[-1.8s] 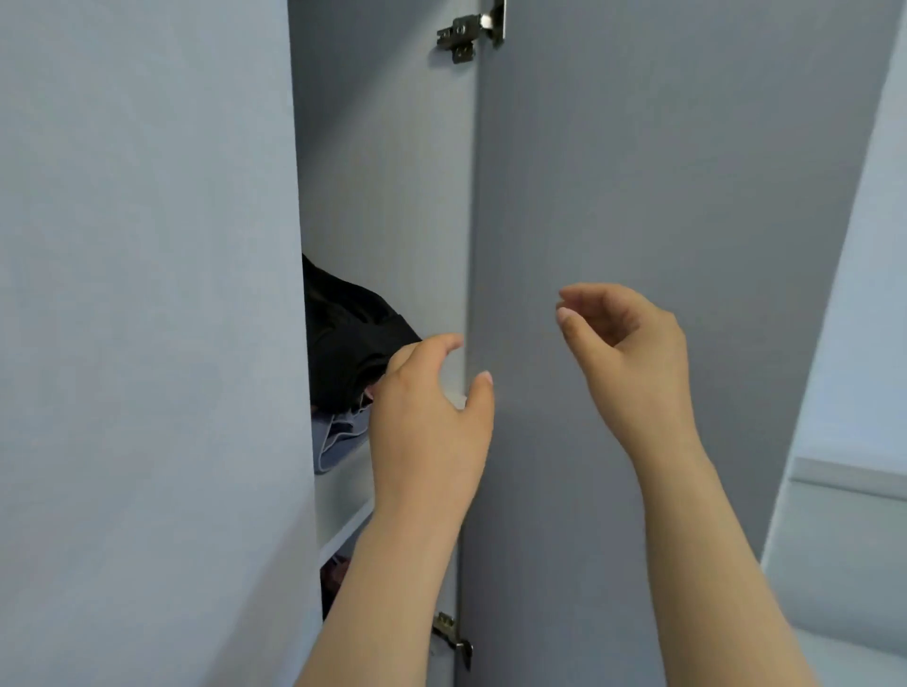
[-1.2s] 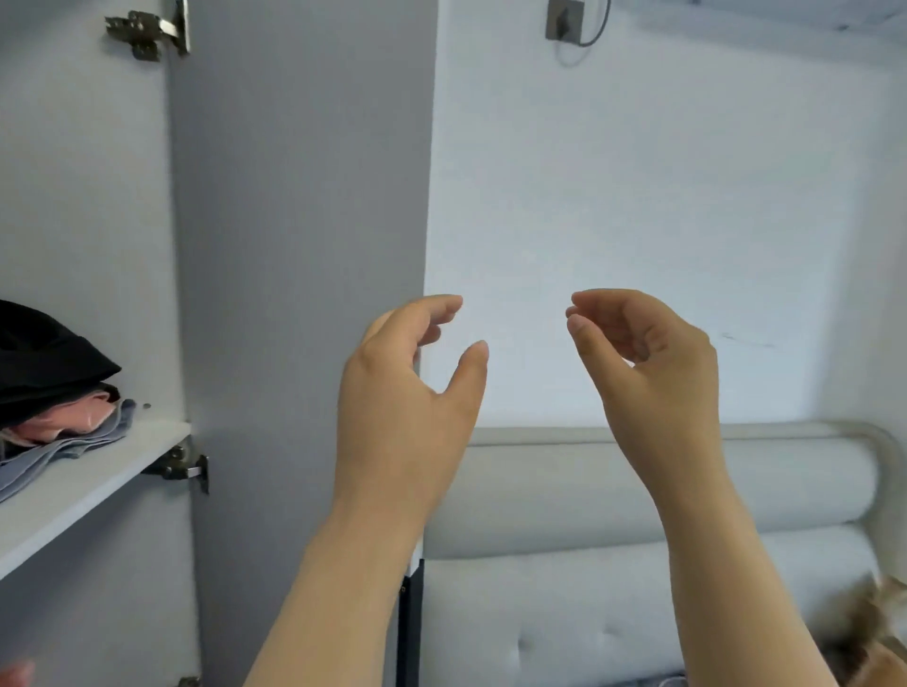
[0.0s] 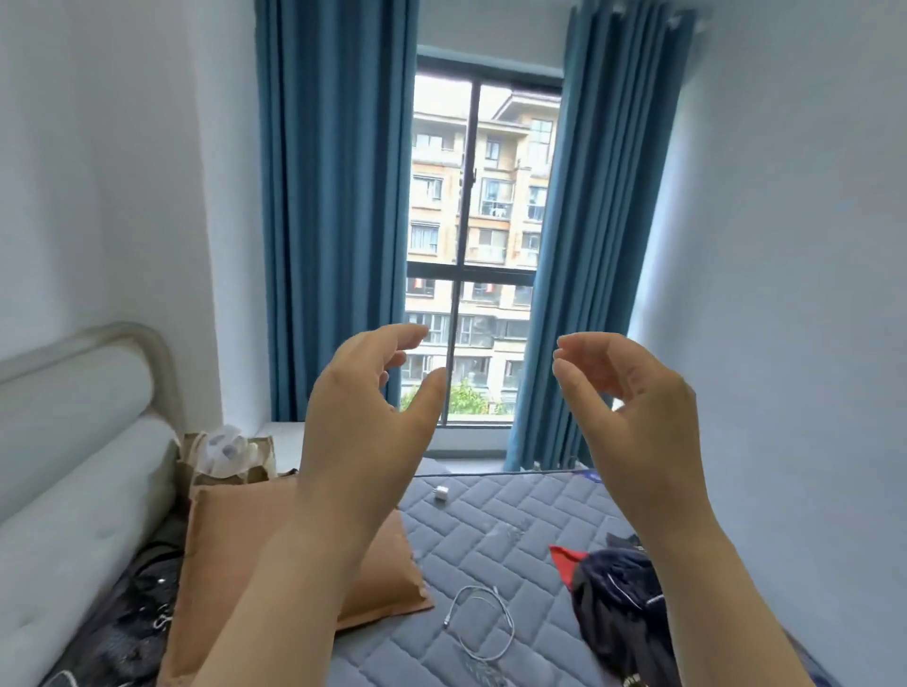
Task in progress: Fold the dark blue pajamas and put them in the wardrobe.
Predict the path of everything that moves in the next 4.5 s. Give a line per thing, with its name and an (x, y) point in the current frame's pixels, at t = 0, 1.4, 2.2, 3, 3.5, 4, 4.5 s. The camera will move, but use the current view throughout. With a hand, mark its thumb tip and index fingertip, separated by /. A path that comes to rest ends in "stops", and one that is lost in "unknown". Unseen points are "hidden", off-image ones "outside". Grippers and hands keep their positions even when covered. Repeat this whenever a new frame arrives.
dark blue velvet pajama top: (631, 595) (631, 595) (631, 595) (631, 595) (631, 595) (631, 595) (656, 626)
left hand: (444, 371)/(434, 329) (839, 577)/(824, 547) outside/(894, 668) outside outside outside outside
right hand: (557, 365)/(554, 347) (903, 588)/(894, 568) outside outside outside outside/(776, 670) (813, 686)/outside

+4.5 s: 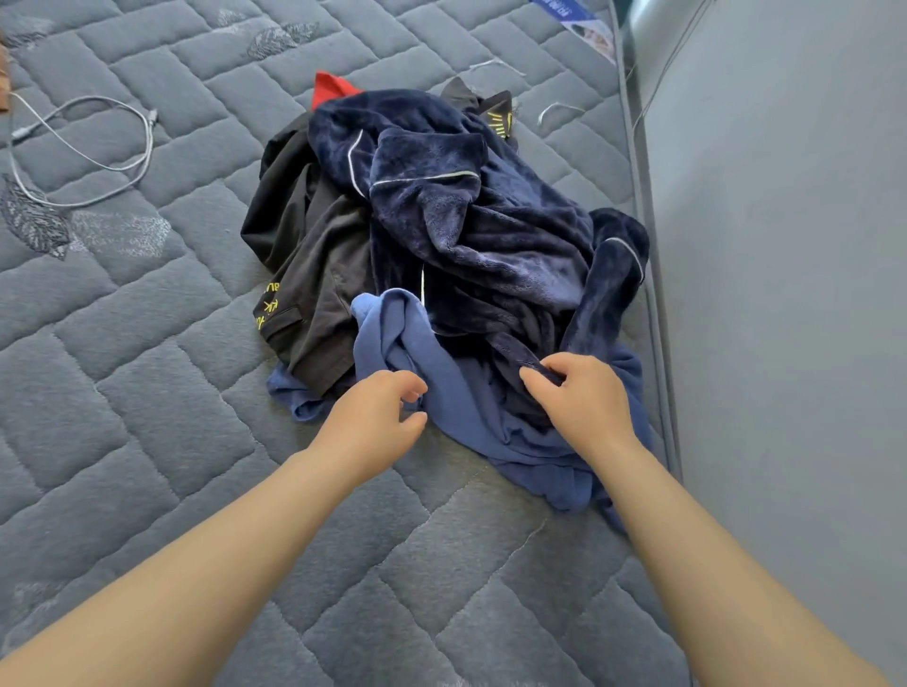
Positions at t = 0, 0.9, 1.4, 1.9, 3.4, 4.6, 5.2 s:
dark blue velvet pajama top: (475, 238) (485, 364) (551, 451) (344, 376) (248, 358) (367, 193) (241, 345)
left hand: (421, 409)/(426, 389) (454, 426)/(436, 440) unknown
right hand: (529, 370)/(557, 399) (675, 514)/(665, 536) unknown

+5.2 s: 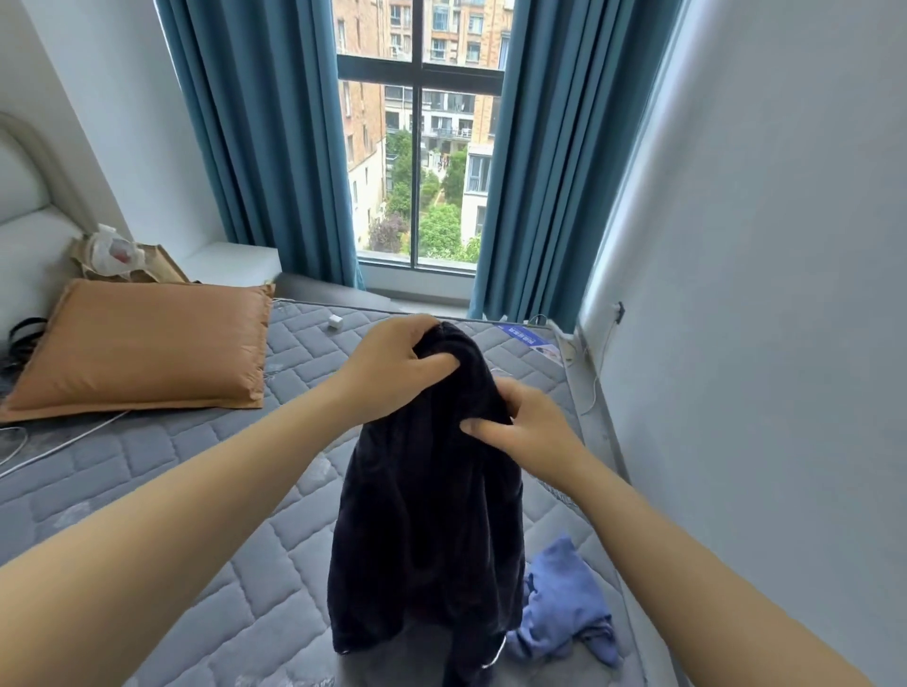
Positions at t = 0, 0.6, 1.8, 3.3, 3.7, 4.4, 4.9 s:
dark blue velvet pajama top: (425, 503) (420, 490) (504, 510) outside outside (469, 645) (455, 675)
left hand: (451, 353)/(436, 361) (444, 319)/(423, 333) (400, 415)/(381, 445) outside outside (427, 531)/(419, 497) (363, 578)/(357, 567)
right hand: (467, 423)/(463, 403) (451, 436)/(466, 386) (596, 288)/(625, 306) outside outside (513, 547)/(536, 492) (430, 571)/(432, 544)

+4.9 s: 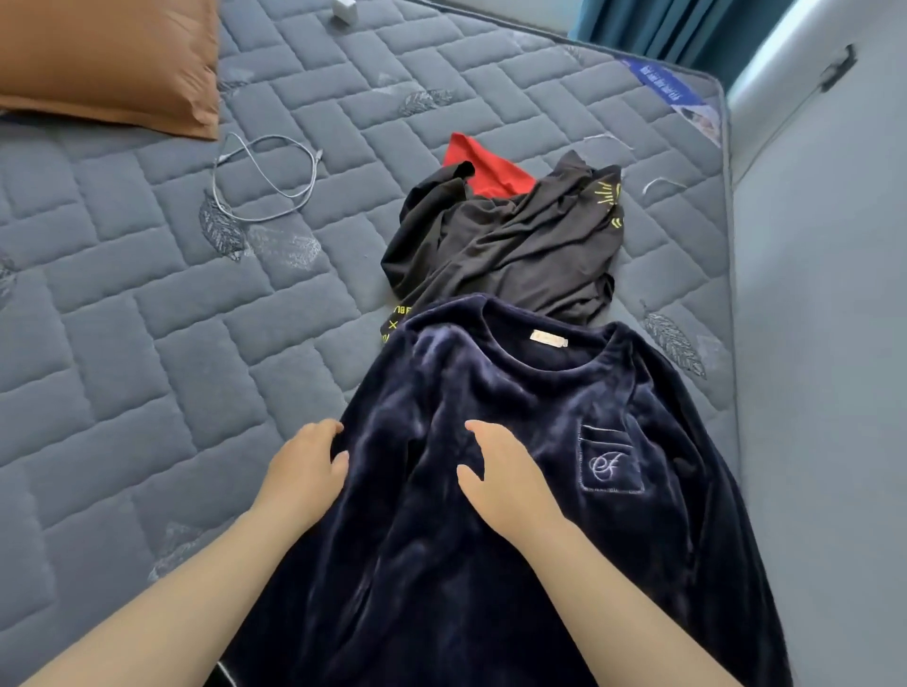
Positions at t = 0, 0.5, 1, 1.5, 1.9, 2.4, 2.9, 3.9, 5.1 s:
dark blue velvet pajama top: (475, 545) (475, 545) (446, 520) (395, 474) (434, 451) (456, 492) (428, 526) (466, 563) (497, 596)
left hand: (344, 445)/(339, 421) (308, 490)/(294, 483) (227, 467)/(221, 472) (188, 333)/(188, 321) (286, 469)/(280, 477) (314, 597)/(301, 604) outside outside outside
right hand: (460, 461)/(468, 413) (354, 411)/(343, 401) (325, 391)/(333, 382) (318, 310)/(323, 317) (332, 398)/(328, 379) (348, 471)/(353, 472) (319, 480)/(316, 484) outside outside

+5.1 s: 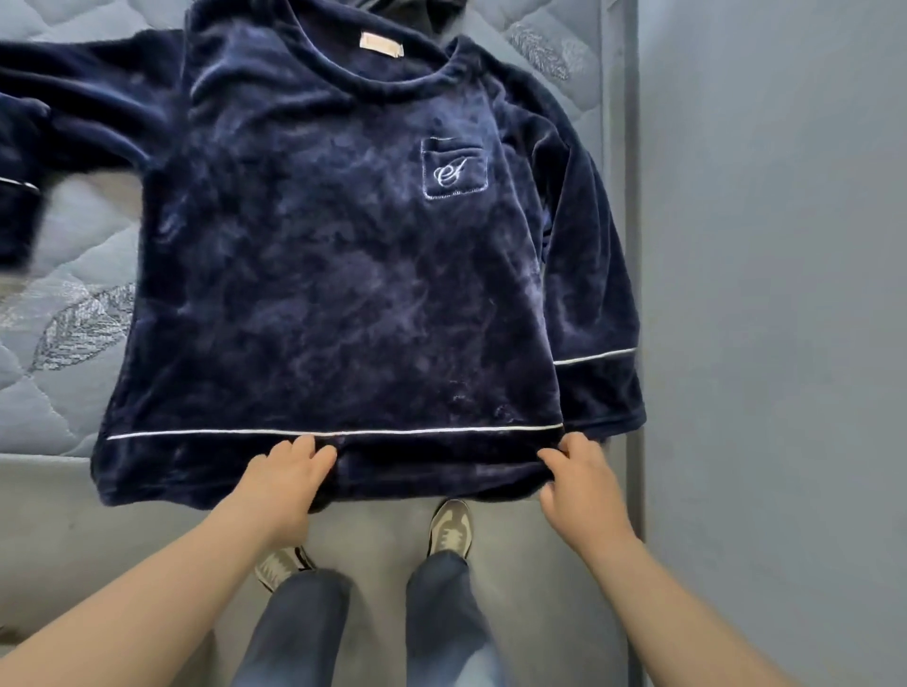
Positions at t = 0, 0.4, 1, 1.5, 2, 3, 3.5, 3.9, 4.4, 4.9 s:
dark blue velvet pajama top: (347, 269) (343, 266) (340, 241) (347, 239) (396, 211) (416, 201) (438, 180) (425, 204) (423, 202) (433, 183)
left hand: (301, 507)/(328, 469) (394, 445)/(382, 454) (436, 293)/(443, 305) (506, 204)/(489, 197) (525, 241)/(487, 202) (642, 209)/(620, 229) (612, 142)/(603, 154) (610, 163)/(603, 168) (582, 139)/(598, 149) (582, 143)/(577, 157)
right hand: (553, 482)/(545, 466) (557, 415)/(549, 424) (572, 253)/(581, 236) (556, 148)/(572, 167) (607, 117)/(610, 114) (656, 165)/(651, 179) (688, 116)/(678, 123) (677, 145)/(677, 153) (635, 200)/(627, 208) (695, 167)/(697, 173)

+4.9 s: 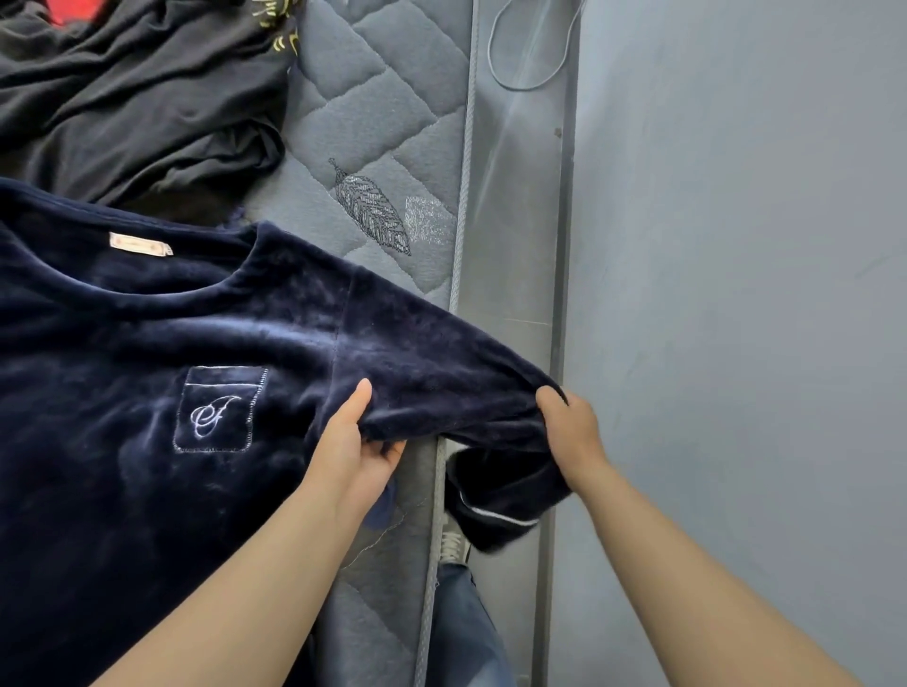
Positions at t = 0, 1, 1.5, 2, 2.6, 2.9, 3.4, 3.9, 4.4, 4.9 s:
dark blue velvet pajama top: (128, 482) outside outside (44, 482) outside outside outside (56, 504) (96, 454) (91, 458)
left hand: (376, 381)/(384, 384) (132, 469)/(148, 481) (237, 392)/(217, 367) (333, 380)/(318, 344) (252, 423)/(208, 395) (3, 368)/outside outside outside (55, 327)/(33, 320) (23, 377)/outside
right hand: (538, 394)/(534, 410) (287, 373)/(336, 333) (379, 321)/(379, 318) (523, 184)/(509, 154) outside unknown

